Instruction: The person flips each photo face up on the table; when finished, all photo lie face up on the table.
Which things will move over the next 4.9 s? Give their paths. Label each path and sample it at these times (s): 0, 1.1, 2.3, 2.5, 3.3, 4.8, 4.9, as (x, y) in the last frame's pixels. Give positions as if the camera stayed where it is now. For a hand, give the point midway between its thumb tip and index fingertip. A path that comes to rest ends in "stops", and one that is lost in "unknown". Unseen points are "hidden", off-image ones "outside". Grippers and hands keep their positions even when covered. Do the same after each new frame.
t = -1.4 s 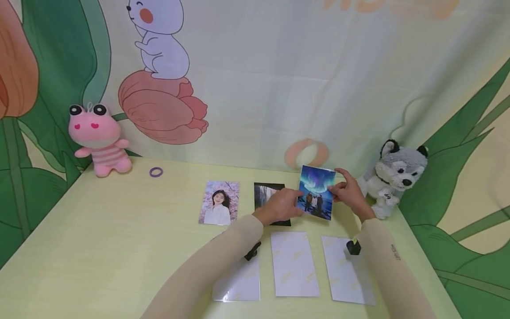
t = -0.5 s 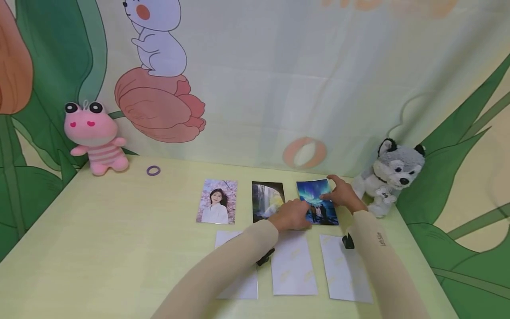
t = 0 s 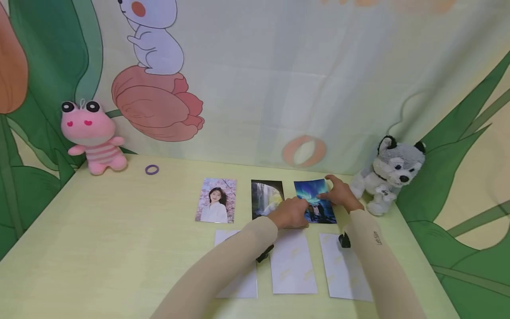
palm tree photo: (344, 267) (344, 267) (344, 267) (344, 267) (347, 265) (349, 249) (349, 247)
left hand: (304, 215) (318, 227) (330, 271) (330, 271) (330, 270) (345, 255) (347, 254)
right hand: (317, 184) (329, 198) (341, 232) (340, 230) (342, 233) (352, 215) (353, 213)

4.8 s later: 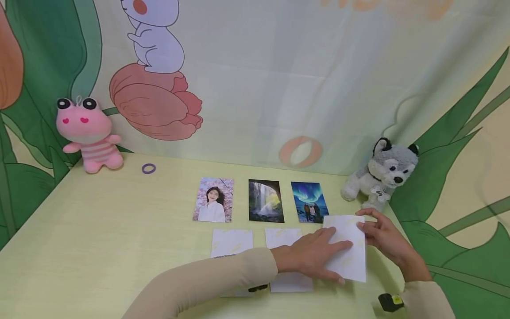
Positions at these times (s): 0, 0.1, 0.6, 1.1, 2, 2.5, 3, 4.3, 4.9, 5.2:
palm tree photo: (345, 248) (344, 246) (346, 233) (344, 223) (336, 220) (335, 222) (337, 211) (336, 212) (340, 221) (339, 227)
left hand: (341, 254) (343, 253) (347, 246) (343, 229) (334, 217) (331, 215) (328, 204) (321, 201) (321, 220) (320, 230)
right hand: (348, 215) (348, 213) (350, 204) (347, 201) (349, 195) (349, 196) (344, 201) (347, 207) (354, 207) (353, 207)

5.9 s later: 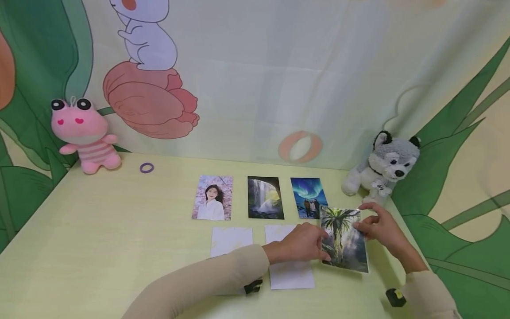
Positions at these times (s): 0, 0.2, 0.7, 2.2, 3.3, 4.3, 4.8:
palm tree photo: (343, 238) (343, 243) (343, 248) (339, 250) (336, 256) stops
left hand: (324, 242) (325, 246) (326, 255) (321, 267) (308, 251) (285, 264) (285, 264)
right hand: (347, 209) (345, 213) (342, 218) (336, 222) (323, 214) (294, 221) (293, 217)

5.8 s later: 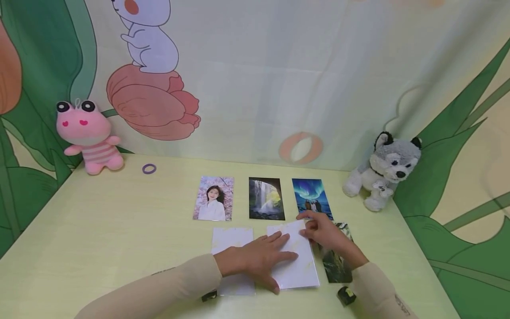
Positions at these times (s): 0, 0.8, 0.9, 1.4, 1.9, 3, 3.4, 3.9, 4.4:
potted monstera photo: (294, 254) (292, 237) (293, 236) (296, 224) (299, 212) (295, 211) (294, 197) (292, 193) (289, 192)
left hand: (286, 263) (299, 251) (301, 251) (309, 233) (302, 219) (288, 203) (283, 190) (279, 182) (275, 180)
right hand: (295, 220) (301, 203) (302, 202) (306, 194) stops

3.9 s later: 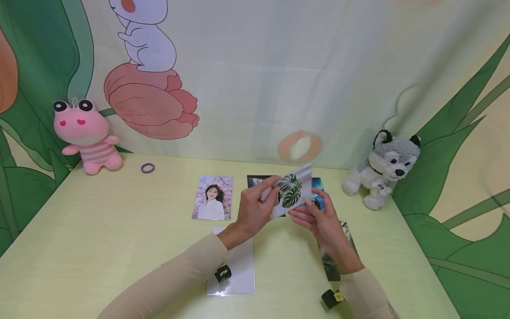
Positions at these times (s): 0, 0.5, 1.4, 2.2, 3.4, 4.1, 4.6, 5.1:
potted monstera photo: (291, 192) (288, 191) (286, 198) (289, 209) (288, 241) (290, 252) stops
left hand: (278, 181) (274, 179) (271, 185) (271, 203) (274, 243) (277, 257) stops
right hand: (305, 190) (306, 189) (308, 191) (310, 191) (297, 213) (295, 221) stops

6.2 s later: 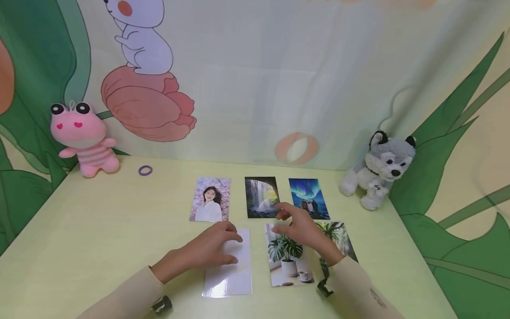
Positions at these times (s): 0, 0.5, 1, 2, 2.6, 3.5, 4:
white-backed photo with reddish front: (228, 262) (228, 262) (228, 262) (229, 259) (234, 249) (244, 220) (246, 212)
left hand: (240, 244) (227, 264) (225, 265) (227, 261) (243, 253) (248, 226) (242, 214)
right hand: (272, 213) (247, 227) (241, 227) (240, 224) (245, 211) (256, 192) (256, 188)

